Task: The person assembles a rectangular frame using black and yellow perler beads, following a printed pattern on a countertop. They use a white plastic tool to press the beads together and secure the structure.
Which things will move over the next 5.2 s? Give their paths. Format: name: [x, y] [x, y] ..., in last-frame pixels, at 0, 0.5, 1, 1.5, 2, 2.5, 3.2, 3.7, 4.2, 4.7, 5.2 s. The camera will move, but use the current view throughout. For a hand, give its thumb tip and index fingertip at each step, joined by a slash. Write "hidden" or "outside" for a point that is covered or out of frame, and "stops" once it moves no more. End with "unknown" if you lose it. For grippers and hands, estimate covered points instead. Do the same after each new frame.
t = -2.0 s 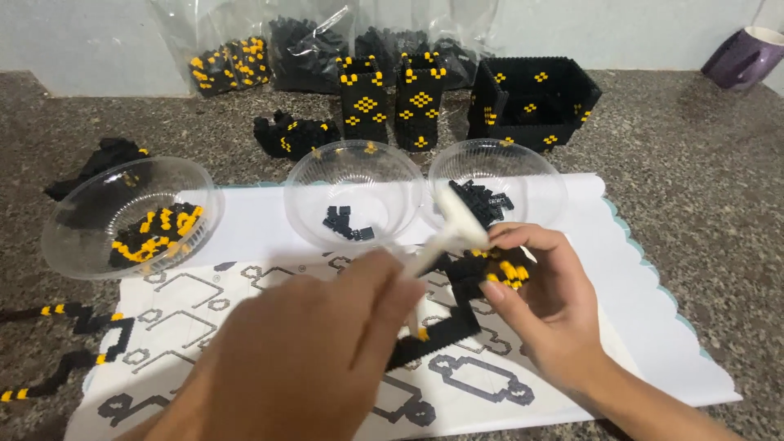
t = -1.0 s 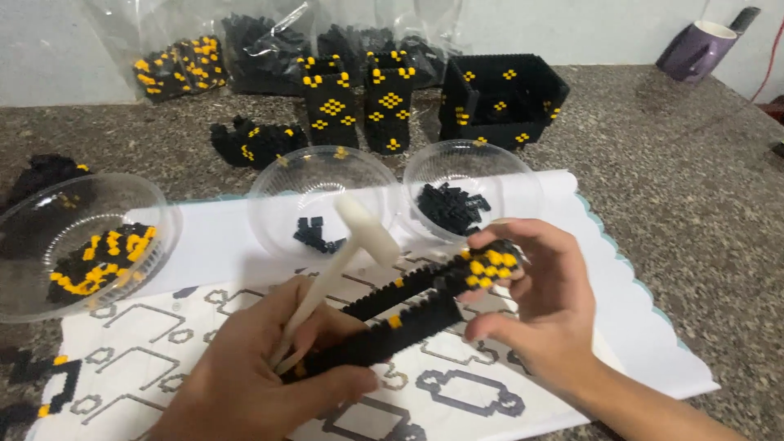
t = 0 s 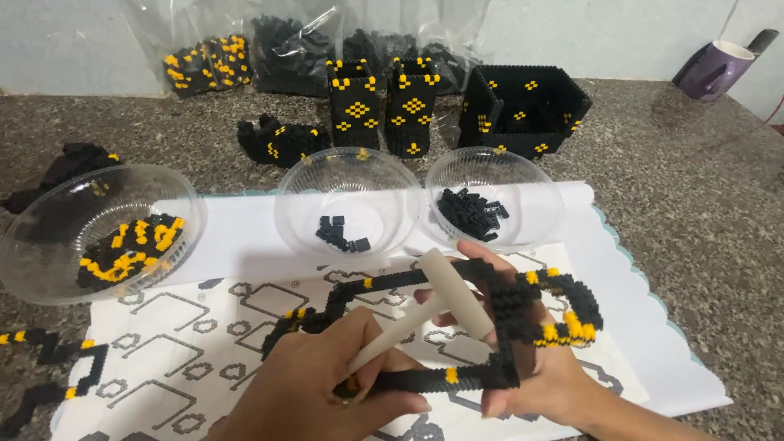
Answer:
small white plastic mallet: [410, 323] [298, 219] [328, 252] [314, 226] [371, 311] [377, 315] [339, 282] [342, 284] [339, 280] [333, 304] [207, 355]
thick black and yellow rectangular bead frame with end loops: [419, 328] [491, 310] [490, 288] [483, 257] [459, 278] [459, 286] [470, 314] [471, 322] [473, 367] [422, 367] [313, 382]
left hand: [420, 406]/[356, 376] [341, 277]/[339, 277] [361, 294]/[364, 300] [366, 319]/[349, 256] [372, 351]/[315, 373] [365, 334]/[310, 372] [358, 321]/[306, 345] [353, 318]/[307, 343] [349, 310]/[319, 324] [323, 352]/[293, 337] [221, 408]/[219, 382]
right hand: [492, 406]/[468, 244] [591, 296]/[494, 222] [594, 254]/[510, 222] [589, 233]/[527, 228] [584, 244]/[531, 218] [584, 265]/[517, 246] [554, 380]/[581, 203] [536, 380]/[573, 218] [591, 340]/[620, 316] [487, 436]/[516, 259] [432, 359]/[414, 296]

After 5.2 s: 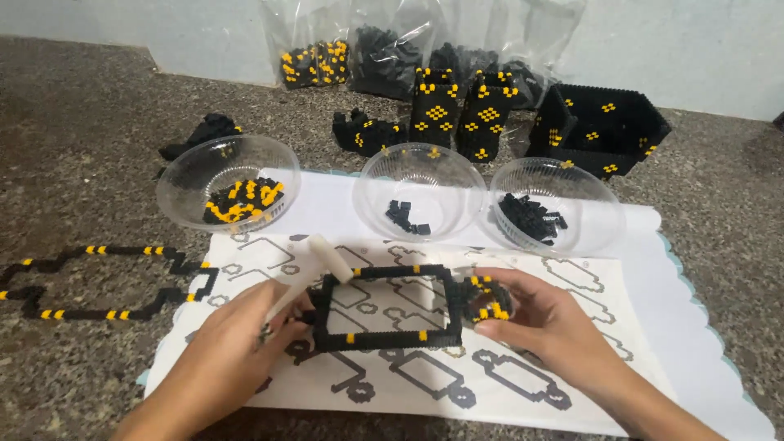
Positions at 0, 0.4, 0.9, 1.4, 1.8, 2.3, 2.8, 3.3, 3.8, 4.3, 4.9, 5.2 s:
small white plastic mallet: [298, 285] [318, 294] [285, 265] [265, 278] [275, 269] [284, 299] [283, 292] [283, 292] [283, 292] [283, 292] [283, 292] hidden
thick black and yellow rectangular bead frame with end loops: [388, 307] [395, 307] [395, 302] [388, 301] [398, 311] [407, 309] stops
thin black and yellow bead outline frame: [98, 283] [98, 283] [98, 283] [98, 283] [98, 283] [98, 283] [88, 287] [238, 210] [434, 203] [395, 243] [402, 235] [412, 230]
left hand: [301, 330]/[302, 310] [315, 324]/[309, 308] [312, 306]/[292, 296] [301, 320]/[292, 287] [274, 288]/[288, 290] [233, 293]/[236, 273] [108, 315]/[128, 287] [200, 260]/[243, 212] [462, 294]/[459, 232] [437, 311]/[449, 287] [431, 298]/[449, 275] [420, 291]/[419, 274]
right hand: [479, 329]/[470, 275] [484, 332]/[480, 283] [481, 333]/[477, 281] [492, 338]/[502, 294] [490, 351]/[490, 296] [495, 350]/[483, 294] [501, 350]/[490, 298] [506, 368]/[489, 272] [495, 364]/[486, 263] [496, 311]/[496, 249] [503, 304]/[519, 240] [520, 291]/[544, 238]

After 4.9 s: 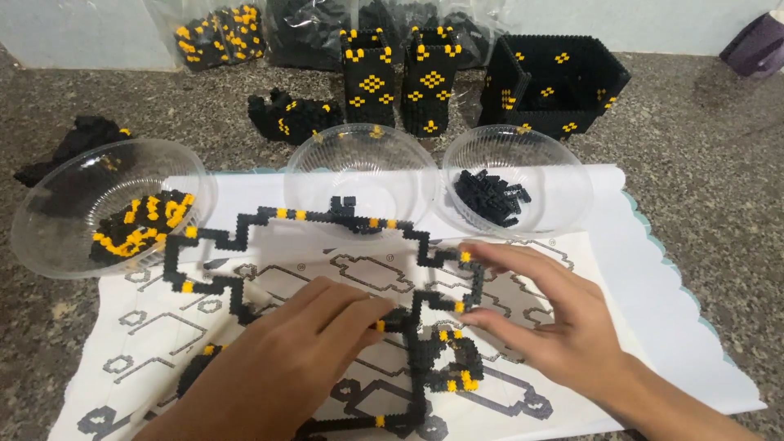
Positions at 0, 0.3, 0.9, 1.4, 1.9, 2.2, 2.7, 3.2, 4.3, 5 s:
thin black and yellow bead outline frame: [325, 269] [336, 260] [344, 236] [346, 235] [345, 237] [345, 238] [340, 233] [336, 228] [315, 205] [351, 220]
left hand: [377, 338]/[395, 306] [365, 327]/[360, 305] [325, 282]/[344, 274] [325, 284]/[347, 275] [333, 283]/[349, 277] [337, 285]/[348, 277] [323, 281]/[353, 274] [316, 276]/[351, 268] [322, 265]/[344, 255] [320, 276]/[362, 263]
right hand: [467, 327]/[477, 247] [485, 309]/[506, 243] [491, 296]/[517, 234] [497, 294]/[541, 211] [498, 296]/[537, 218] [497, 294]/[534, 219] [508, 289]/[547, 233] [512, 281]/[516, 256] [452, 349]/[431, 311] [521, 277]/[502, 295]

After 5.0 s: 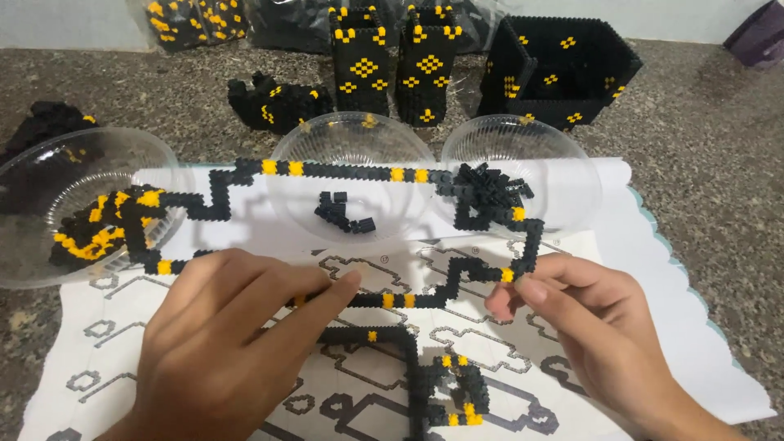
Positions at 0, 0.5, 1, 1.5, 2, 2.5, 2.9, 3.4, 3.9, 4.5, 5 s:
thick black and yellow rectangular bead frame with end loops: [328, 394] [328, 394] [328, 394] [328, 394] [328, 394] [332, 375] [329, 397] [326, 407] [324, 419] [309, 419] [307, 389]
thin black and yellow bead outline frame: [336, 236] [339, 234] [344, 238] [343, 238] [352, 245] [403, 183] [394, 193] [392, 202] [386, 204] [388, 204] [382, 209]
left hand: [300, 297]/[351, 279] [315, 293]/[349, 280] [318, 302]/[351, 283] [319, 297]/[353, 285] [335, 316]/[361, 289] [374, 354]/[382, 316] [358, 362]/[346, 368] [348, 368]/[355, 362] [351, 364]/[366, 359] [339, 374]/[349, 375] [332, 344]/[352, 333]
right hand: [529, 287]/[507, 306] [533, 292]/[517, 300] [535, 293]/[516, 301] [525, 297]/[506, 303] [518, 295]/[500, 303] [560, 256]/[539, 266] [559, 261]/[530, 267] [554, 270]/[527, 277] [546, 271]/[525, 276] [543, 268]/[522, 272] [537, 273]/[515, 277]

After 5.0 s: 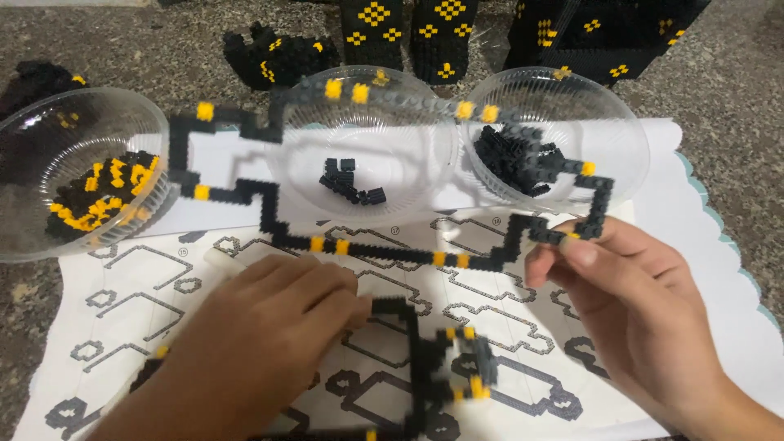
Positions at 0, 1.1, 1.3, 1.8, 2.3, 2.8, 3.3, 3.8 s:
thick black and yellow rectangular bead frame with end loops: [312, 370] [329, 355] stops
thin black and yellow bead outline frame: [394, 175] [327, 312] [324, 328] [323, 321] [324, 322] [330, 349] stops
left hand: [340, 323]/[361, 312] [227, 426]/[245, 237] [231, 418]/[251, 263] [229, 292]/[254, 264] [235, 288]/[253, 271] [259, 315]/[279, 285] [258, 317]/[282, 288] [256, 315]/[274, 292]
right hand: [574, 251]/[546, 255] [503, 340]/[486, 366] [504, 349]/[487, 374] [502, 354]/[488, 392] [515, 335]/[494, 330] [505, 334]/[474, 293] [497, 340]/[467, 304] [496, 340]/[474, 311]

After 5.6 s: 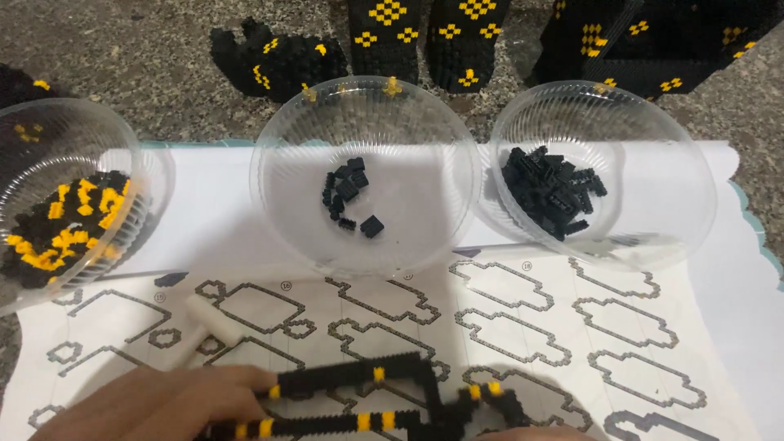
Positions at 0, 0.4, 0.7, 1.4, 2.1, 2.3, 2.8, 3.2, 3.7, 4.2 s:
thin black and yellow bead outline frame: [331, 431] [328, 435] [327, 437] outside outside outside outside outside outside outside
left hand: [244, 437]/[265, 419] outside [255, 428]/[270, 413] [273, 414]/[271, 386] [270, 422]/[268, 393] [269, 426]/[282, 379] [273, 413]/[288, 372] [272, 406]/[286, 366] outside outside

